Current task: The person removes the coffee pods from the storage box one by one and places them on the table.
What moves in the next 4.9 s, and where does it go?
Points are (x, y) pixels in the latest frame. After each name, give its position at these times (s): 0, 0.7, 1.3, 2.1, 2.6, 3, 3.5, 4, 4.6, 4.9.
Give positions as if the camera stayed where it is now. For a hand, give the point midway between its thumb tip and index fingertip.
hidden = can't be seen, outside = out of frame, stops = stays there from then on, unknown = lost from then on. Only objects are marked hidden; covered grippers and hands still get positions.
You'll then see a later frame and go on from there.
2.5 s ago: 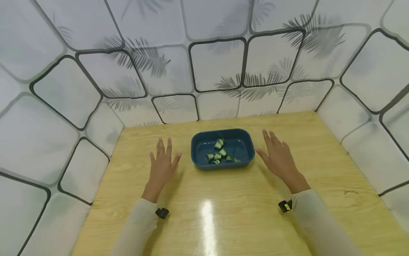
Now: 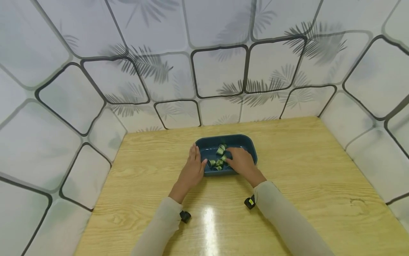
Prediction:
green coffee pod with silver lid: (224, 158) (225, 157) (226, 156) (227, 154) (232, 151) (233, 151) (240, 148) (247, 144) (253, 142) (258, 142)
right hand: (224, 155) (224, 157) (225, 155) (226, 153) (232, 151) (233, 151) (239, 149) (246, 145) (251, 143) (256, 142)

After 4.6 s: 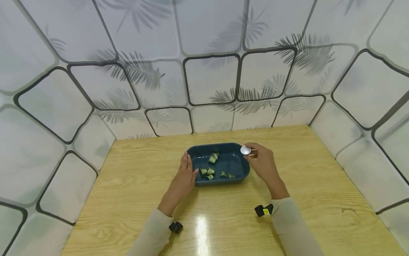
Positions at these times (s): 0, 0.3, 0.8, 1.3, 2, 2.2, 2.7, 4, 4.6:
green coffee pod with silver lid: (245, 150) (251, 149) (260, 149) (263, 153) (264, 159) (263, 160) (264, 161) hidden (264, 162)
right hand: (244, 151) (249, 150) (258, 149) (261, 154) (263, 159) (262, 161) (262, 162) (256, 153) (235, 163)

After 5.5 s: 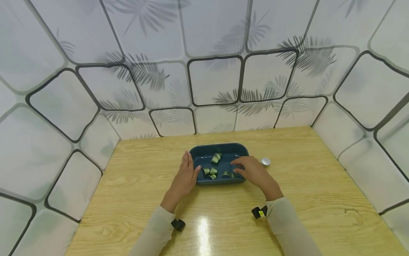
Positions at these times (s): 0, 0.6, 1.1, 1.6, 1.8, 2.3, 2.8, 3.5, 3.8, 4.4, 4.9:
right hand: (231, 168) (227, 174) (228, 173) (226, 174) (226, 175) (224, 176) (224, 173) (225, 170) (224, 172) (228, 170) (224, 172)

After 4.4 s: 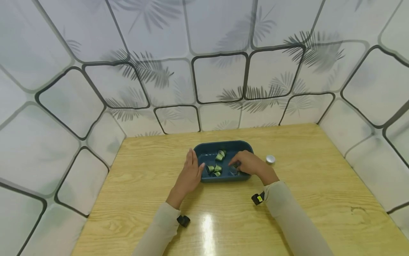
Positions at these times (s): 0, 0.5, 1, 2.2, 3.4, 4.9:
green coffee pod with silver lid: (234, 170) (230, 170) (229, 169) (238, 162) (257, 155) (280, 154)
right hand: (232, 168) (229, 169) (227, 169) (236, 162) (256, 155) (278, 154)

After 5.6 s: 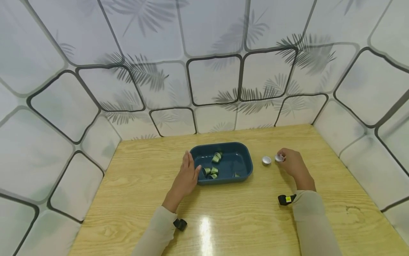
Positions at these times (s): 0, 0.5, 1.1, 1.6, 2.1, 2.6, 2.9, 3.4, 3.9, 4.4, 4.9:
right hand: (278, 158) (277, 160) (279, 157) (275, 152) (263, 152) (249, 156) (242, 160) (236, 171) stops

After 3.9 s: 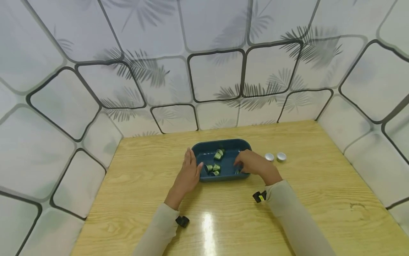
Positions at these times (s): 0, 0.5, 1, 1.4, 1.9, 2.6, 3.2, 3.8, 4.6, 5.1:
green coffee pod with silver lid: (238, 171) (237, 168) (236, 168) (237, 166) (236, 164) (241, 158) (247, 154) (262, 148) (282, 144) (292, 147)
right hand: (237, 170) (235, 170) (236, 170) (236, 168) (234, 164) (239, 159) (245, 155) (260, 148) (279, 144) (288, 147)

